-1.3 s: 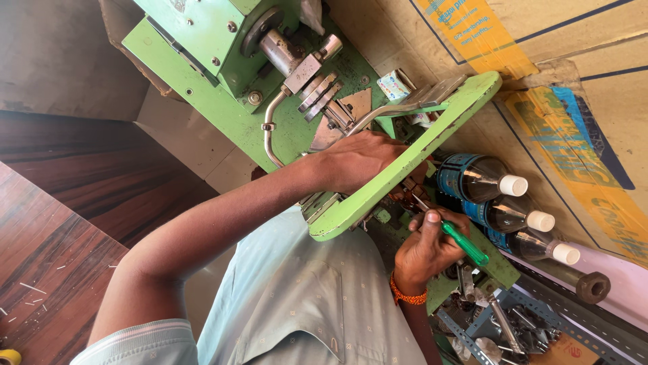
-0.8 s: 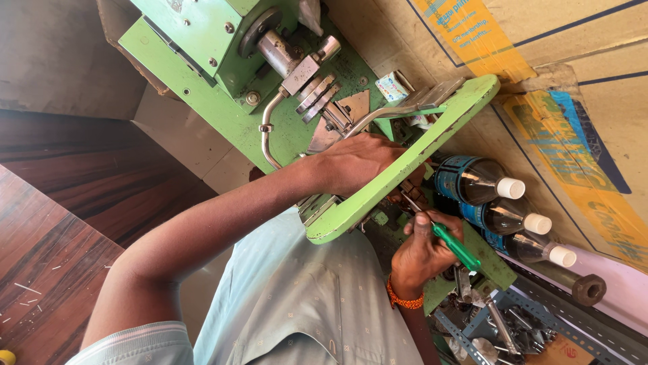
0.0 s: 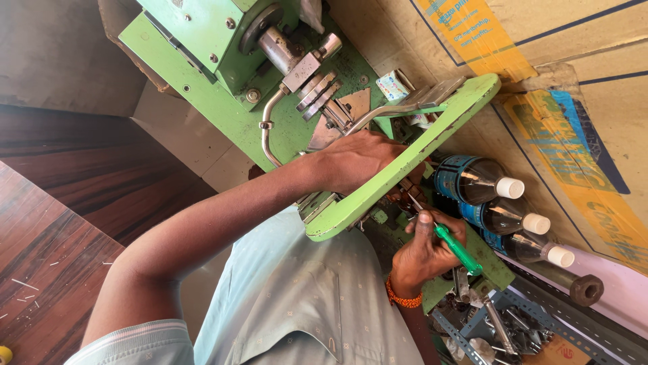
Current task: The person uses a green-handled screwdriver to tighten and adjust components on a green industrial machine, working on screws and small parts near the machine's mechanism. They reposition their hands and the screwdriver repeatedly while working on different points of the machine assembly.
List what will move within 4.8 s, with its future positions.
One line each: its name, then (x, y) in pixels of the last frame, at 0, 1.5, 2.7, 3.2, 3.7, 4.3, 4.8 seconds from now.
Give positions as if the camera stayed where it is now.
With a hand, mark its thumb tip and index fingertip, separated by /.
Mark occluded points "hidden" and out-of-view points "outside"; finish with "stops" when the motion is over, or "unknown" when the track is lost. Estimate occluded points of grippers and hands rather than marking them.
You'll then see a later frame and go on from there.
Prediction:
green-handled screwdriver: (448, 237) (445, 236) (443, 239) (447, 237) (456, 232) (457, 226) (460, 222)
right hand: (425, 212)/(434, 218) (425, 213)/(435, 217) (422, 216)/(434, 219) (424, 207)/(435, 215) (427, 212)/(436, 214) (432, 206)/(441, 210) (433, 203)/(442, 207)

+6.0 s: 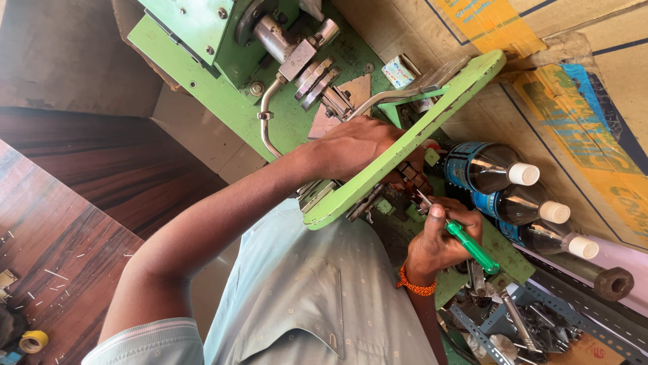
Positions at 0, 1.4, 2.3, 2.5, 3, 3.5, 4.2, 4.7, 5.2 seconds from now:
green-handled screwdriver: (459, 233) (459, 229) (455, 232) (453, 231) (445, 229) (436, 225) (456, 229) (444, 244) (435, 255)
left hand: (403, 183)/(416, 165) (401, 178)/(416, 164) (402, 175)/(413, 158) (401, 180)/(417, 165) (405, 168)/(411, 151) (400, 171)/(422, 148) (402, 179)/(411, 157) (403, 154)/(404, 149) (410, 180)/(431, 150)
right hand: (436, 203)/(446, 212) (439, 196)/(450, 208) (435, 207)/(447, 213) (432, 203)/(444, 211) (419, 202)/(435, 210) (411, 202)/(430, 206) (437, 205)/(445, 210) (459, 218)/(464, 222) (431, 161)/(432, 153)

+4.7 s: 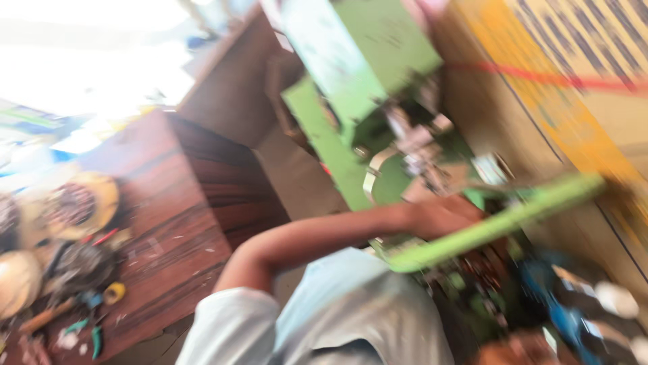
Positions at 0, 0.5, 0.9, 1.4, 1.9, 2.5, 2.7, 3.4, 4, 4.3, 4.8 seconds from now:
green-handled screwdriver: (509, 343) (494, 355) (485, 363) (509, 308) (508, 299) (512, 342) (506, 352) (506, 320) (504, 318) stops
left hand: (484, 239)/(484, 235) (487, 264)/(514, 243) (466, 235)/(483, 224) (474, 264)/(491, 247) (471, 261)/(486, 244) (475, 266)/(514, 247) (475, 261)/(506, 246) (476, 258)/(478, 244) (473, 249)/(468, 238) (475, 256)/(491, 249) (473, 253)/(488, 250)
right hand: (533, 317)/(537, 325) (510, 254)/(512, 248) outside/(503, 347) (481, 278)/(507, 261) (484, 267)/(505, 258) (514, 329)/(546, 314) (494, 338)/(532, 320) (494, 294)/(505, 287) stops

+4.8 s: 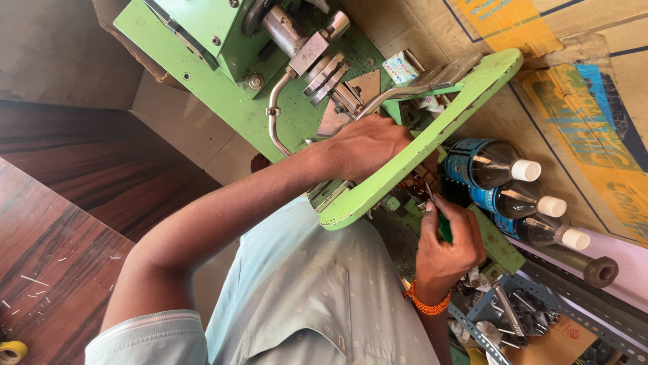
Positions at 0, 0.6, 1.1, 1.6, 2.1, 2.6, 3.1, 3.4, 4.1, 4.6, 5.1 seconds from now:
green-handled screwdriver: (443, 223) (445, 222) (433, 213) (447, 229) (445, 225) (454, 222) (448, 220) (448, 214) (472, 222) (446, 225) (447, 221)
left hand: (403, 170)/(417, 162) (401, 168)/(416, 159) (398, 168)/(400, 158) (402, 171)/(407, 162) (405, 169)/(414, 157) (403, 169)/(415, 159) (401, 172)/(406, 160) (401, 172)/(409, 161) (403, 171)/(403, 160) (400, 170)/(403, 160) (396, 168)/(396, 158)
right hand: (432, 204)/(440, 195) (433, 204)/(441, 195) (421, 204)/(425, 196) (432, 206)/(443, 200) (432, 204)/(441, 198) (433, 199)/(442, 195) (430, 197)/(439, 194) (434, 197)/(439, 193) (447, 200)/(453, 190) (431, 201)/(439, 195) (430, 198)/(439, 195)

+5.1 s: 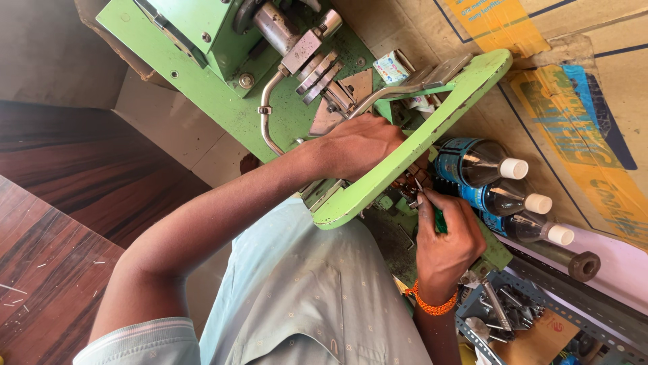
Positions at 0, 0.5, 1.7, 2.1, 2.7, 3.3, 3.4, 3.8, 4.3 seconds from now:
green-handled screwdriver: (439, 219) (445, 214) (455, 196) (470, 182) (468, 162) (473, 219) (474, 227) (452, 220) (441, 217)
left hand: (388, 167)/(389, 157) (392, 169)/(389, 159) (404, 186)/(404, 162) (407, 186)/(405, 164) (398, 173)/(403, 155) (401, 179)/(428, 170) (401, 179)/(428, 170) (396, 177)/(419, 166) (400, 178)/(419, 167)
right hand: (422, 197)/(432, 193) (424, 195)/(434, 189) (435, 187)/(441, 177) (446, 180)/(447, 171) (454, 162)/(466, 155) (471, 205)/(462, 191) (453, 212)/(456, 198) (429, 203)/(439, 198) (424, 200)/(432, 196)

